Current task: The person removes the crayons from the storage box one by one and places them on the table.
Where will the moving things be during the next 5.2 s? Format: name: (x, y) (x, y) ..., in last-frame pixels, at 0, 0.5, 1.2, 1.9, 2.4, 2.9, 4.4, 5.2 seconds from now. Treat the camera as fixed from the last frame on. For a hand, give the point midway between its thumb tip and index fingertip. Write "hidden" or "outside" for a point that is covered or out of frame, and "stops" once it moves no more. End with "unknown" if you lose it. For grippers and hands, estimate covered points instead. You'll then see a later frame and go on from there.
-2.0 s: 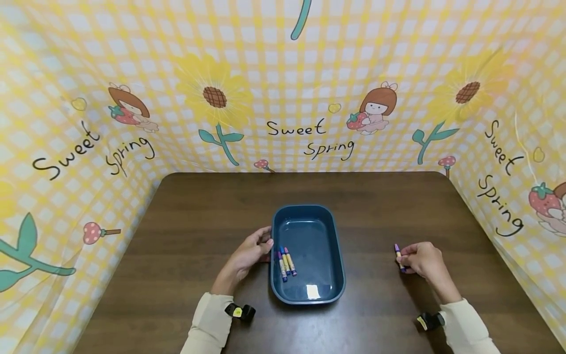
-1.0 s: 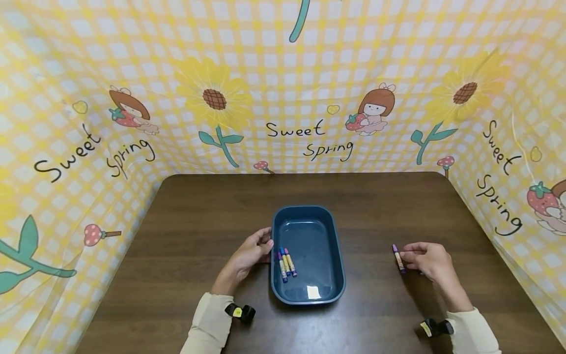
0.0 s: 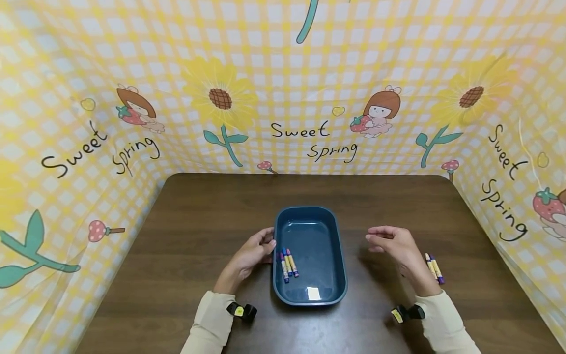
pink crayon: (292, 263) (292, 263) (292, 263) (292, 263) (292, 263) (292, 263) (296, 261) (302, 249)
right hand: (357, 233) (335, 228) (301, 237) (283, 250) (281, 255) (280, 260) (284, 260) (290, 246)

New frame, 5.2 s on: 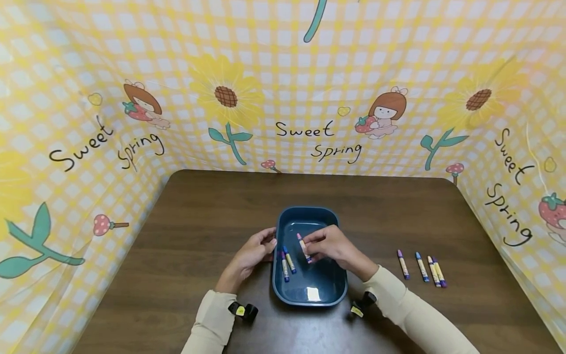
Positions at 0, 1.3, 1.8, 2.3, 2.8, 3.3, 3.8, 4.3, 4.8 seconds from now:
pink crayon: (304, 248) (358, 240) (374, 245) (396, 251) (399, 259) (396, 263) stops
right hand: (292, 245) (347, 236) (362, 242) (384, 248) (384, 256) (383, 261) (382, 262) (382, 264) (384, 252)

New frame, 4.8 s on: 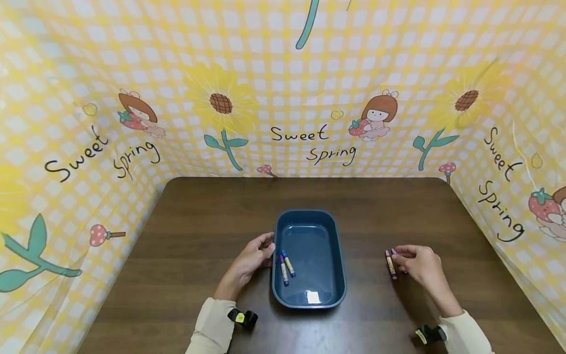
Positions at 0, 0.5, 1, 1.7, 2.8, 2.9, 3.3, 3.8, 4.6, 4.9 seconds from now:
right hand: (382, 252) (369, 240) (352, 232) (326, 227) (284, 243) (282, 245) (281, 253) (279, 257) (279, 262) (282, 263)

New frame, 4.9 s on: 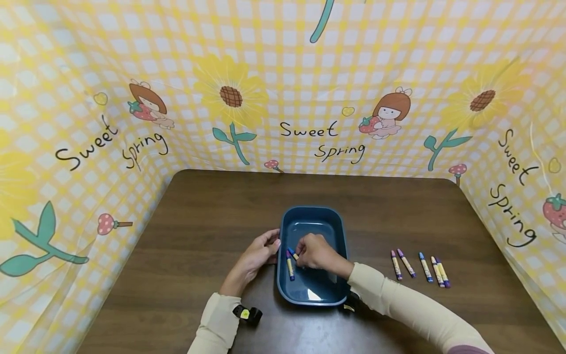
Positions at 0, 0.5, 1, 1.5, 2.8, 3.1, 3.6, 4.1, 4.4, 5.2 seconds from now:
blue crayon: (295, 258) (299, 258) (302, 257) (311, 250) (350, 236) (362, 239) (382, 246) (385, 257) (383, 259) (381, 260)
right hand: (287, 259) (289, 259) (292, 257) (301, 250) (340, 234) (352, 237) (370, 244) (373, 254) (371, 257) (369, 260)

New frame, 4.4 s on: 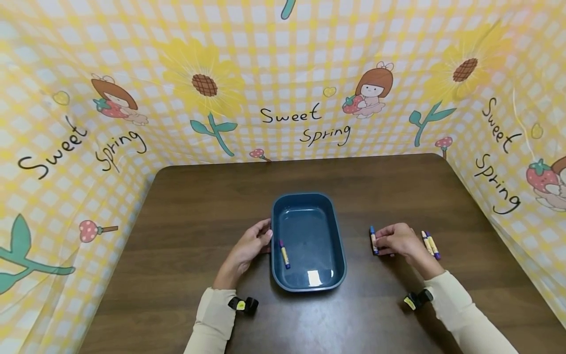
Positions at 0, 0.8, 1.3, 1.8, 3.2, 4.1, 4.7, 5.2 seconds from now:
right hand: (362, 240) (361, 243) (367, 231) (357, 216) (299, 217) (274, 237) (275, 247) (274, 252)

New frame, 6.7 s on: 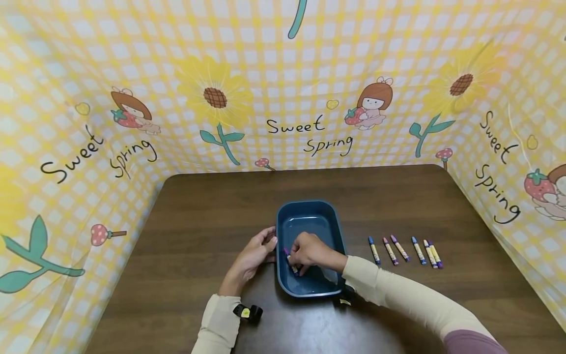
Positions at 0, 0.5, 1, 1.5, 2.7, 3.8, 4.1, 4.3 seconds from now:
dark purple crayon: (291, 261) (293, 261) (304, 252) (326, 236) (370, 239) (363, 248) stops
right hand: (281, 262) (282, 261) (293, 252) (314, 235) (358, 236) (353, 250) stops

